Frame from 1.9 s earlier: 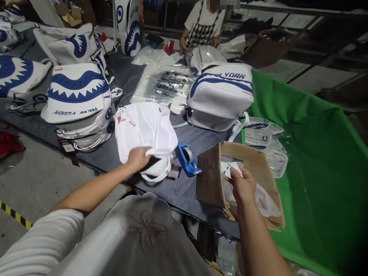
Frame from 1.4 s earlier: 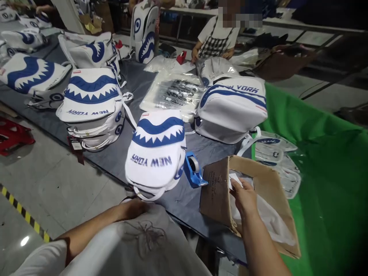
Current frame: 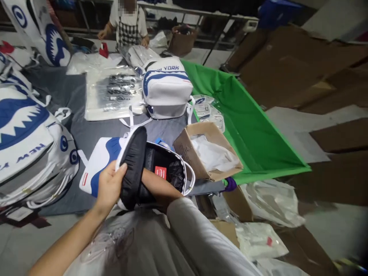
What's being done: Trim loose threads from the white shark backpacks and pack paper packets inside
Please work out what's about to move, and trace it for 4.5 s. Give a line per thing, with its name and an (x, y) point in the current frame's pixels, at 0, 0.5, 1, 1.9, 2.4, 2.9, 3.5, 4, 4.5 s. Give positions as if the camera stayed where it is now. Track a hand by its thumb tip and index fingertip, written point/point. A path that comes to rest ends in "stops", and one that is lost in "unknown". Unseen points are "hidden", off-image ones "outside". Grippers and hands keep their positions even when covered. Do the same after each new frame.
white shark backpack: (137, 169) (125, 171) (123, 172) (120, 172) (121, 174) (117, 174) (112, 174) (112, 172) (117, 171)
white tissue paper sheet: (213, 153) (207, 152) (218, 156) (161, 181) (151, 185) (155, 178) (157, 172) (155, 173) (149, 174)
left hand: (127, 170)/(127, 170) (113, 165)/(113, 165) unknown

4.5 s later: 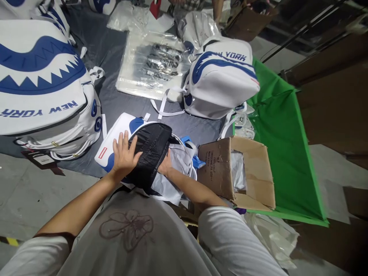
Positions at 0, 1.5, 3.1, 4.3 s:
white shark backpack: (141, 153) (144, 155) (151, 158) (147, 157)
left hand: (141, 152)/(136, 137) (167, 171)/(174, 165) unknown
right hand: (153, 162)/(152, 153) (188, 190)/(188, 182) (190, 183)/(187, 180) (134, 192)/(136, 190)

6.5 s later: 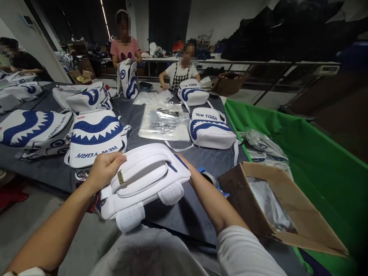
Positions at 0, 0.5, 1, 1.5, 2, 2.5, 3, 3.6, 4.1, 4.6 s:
white shark backpack: (145, 182) (138, 185) (120, 185) (146, 181) (142, 171) (143, 179) (150, 176) (168, 144) (161, 136) (163, 145)
left hand: (125, 157)/(121, 168) (115, 177)/(117, 158) (75, 165)/(80, 160) (130, 158)/(132, 146) (128, 144)/(131, 144) (150, 174)/(149, 169) (158, 157)/(158, 160) (148, 110)/(149, 117) unknown

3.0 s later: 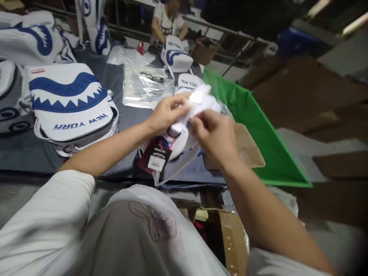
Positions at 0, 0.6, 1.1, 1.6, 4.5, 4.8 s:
white shark backpack: (179, 130) (175, 103) (159, 99) (168, 106) (181, 107) (180, 105)
left hand: (200, 104)/(187, 112) (157, 57)/(161, 66) unknown
right hand: (190, 116)/(192, 125) (163, 177)/(161, 175) (168, 171)/(165, 169) (170, 170)/(165, 165) (185, 144)/(181, 146) (188, 143)/(184, 143)

